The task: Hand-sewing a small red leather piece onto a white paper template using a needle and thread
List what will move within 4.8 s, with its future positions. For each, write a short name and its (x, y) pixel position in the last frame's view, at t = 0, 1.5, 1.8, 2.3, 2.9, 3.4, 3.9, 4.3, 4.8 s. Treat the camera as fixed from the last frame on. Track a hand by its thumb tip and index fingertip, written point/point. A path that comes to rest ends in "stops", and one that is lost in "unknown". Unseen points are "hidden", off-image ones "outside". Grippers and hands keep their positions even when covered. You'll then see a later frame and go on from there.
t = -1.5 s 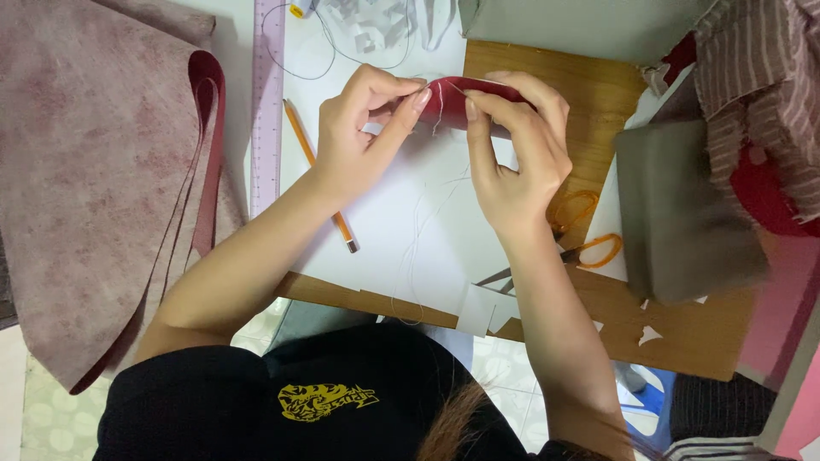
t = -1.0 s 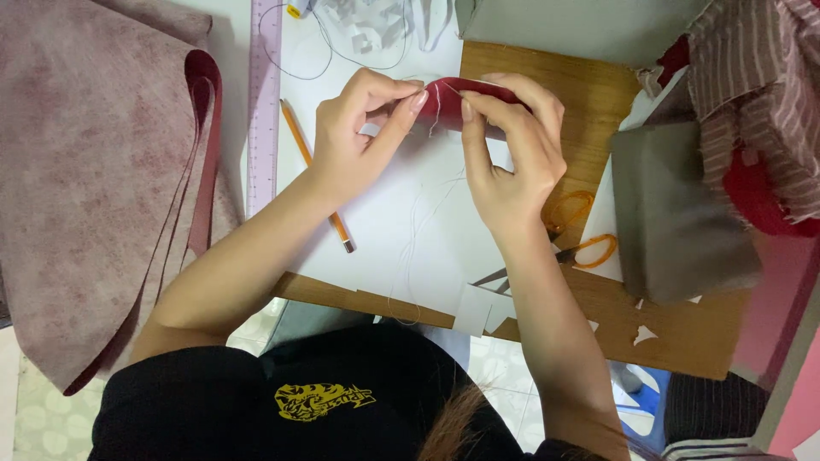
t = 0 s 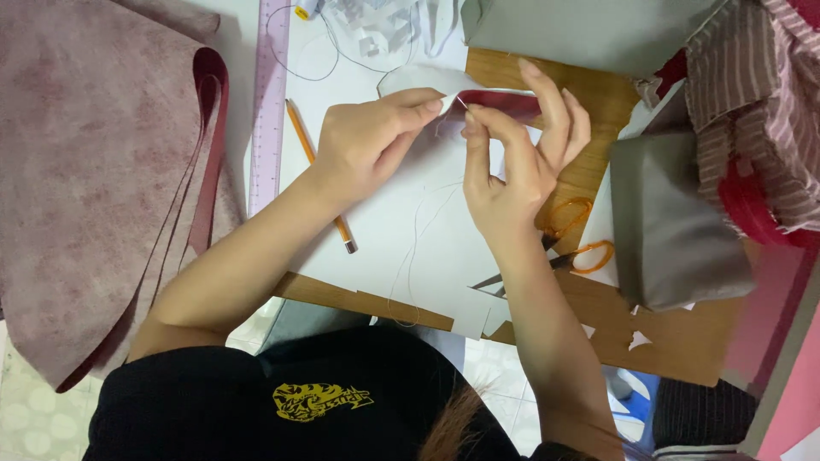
left hand: (415, 113)/(434, 106) (427, 105)/(436, 96) (423, 102)/(435, 99) (424, 108)/(440, 108) (423, 108)/(444, 112) (425, 106)/(445, 110) (430, 106)/(448, 111) stops
right hand: (479, 113)/(472, 113) (467, 119)/(462, 112) (463, 118)/(457, 115) (465, 118)/(462, 117) (466, 120)/(464, 115) (468, 116)/(463, 113) (471, 118)/(469, 113) (470, 118)/(470, 116) (464, 112)/(467, 109)

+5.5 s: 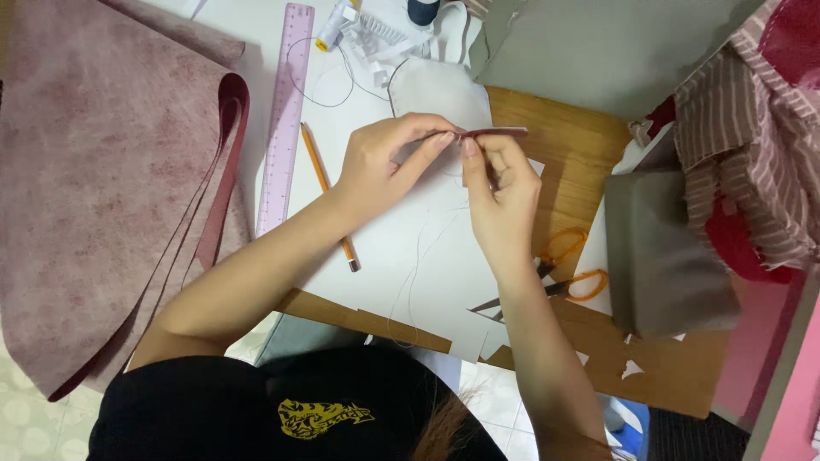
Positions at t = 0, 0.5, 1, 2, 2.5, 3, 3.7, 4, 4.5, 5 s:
red leather piece with white backing: (456, 120) (455, 118) (454, 119) (453, 121) (453, 114) (445, 113) (453, 109) stops
sewing needle with thread: (461, 137) (471, 139) (457, 130) (456, 136) (459, 135) (452, 136) (461, 129) (453, 116) stops
left hand: (447, 135)/(454, 128) (434, 122)/(435, 120) (436, 123)/(432, 123) (436, 128)/(439, 121) (437, 126)/(448, 125) (429, 126)/(438, 129) (442, 130)/(451, 131) (440, 121)/(446, 122) (437, 123)/(442, 125) (442, 133)/(451, 135)
right hand: (468, 145)/(464, 148) (468, 151)/(468, 153) (459, 151)/(460, 151) (458, 152)/(455, 151) (468, 152)/(460, 147) (457, 155)/(446, 151) (465, 148)/(457, 144) (463, 151)/(448, 154) (463, 155)/(448, 160) (473, 153)/(455, 160)

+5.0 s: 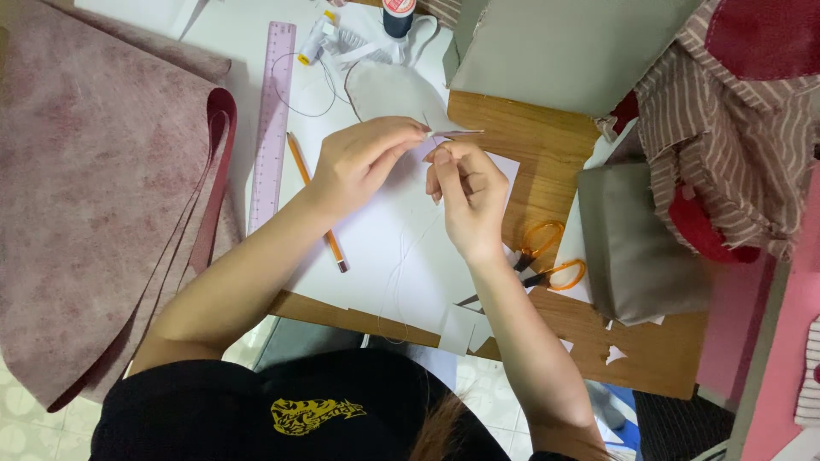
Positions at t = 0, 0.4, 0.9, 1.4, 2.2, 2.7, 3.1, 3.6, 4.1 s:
sewing needle with thread: (427, 123) (430, 116) (431, 120) (433, 126) (433, 120) (433, 126) (415, 114) (438, 146) (437, 150)
left hand: (414, 136)/(422, 138) (414, 134)/(421, 136) (413, 139)/(421, 137) (405, 144)/(418, 142) (412, 151)/(418, 149) (411, 153)/(418, 154) (400, 146)/(409, 143) (413, 175)/(426, 171) (416, 179)/(433, 171)
right hand: (446, 154)/(430, 161) (440, 151)/(423, 152) (438, 153)/(432, 155) (434, 154)/(427, 159) (434, 154)/(427, 152) (437, 154)/(430, 155) (476, 143)/(473, 133) (447, 152)/(448, 157) (445, 156)/(448, 163)

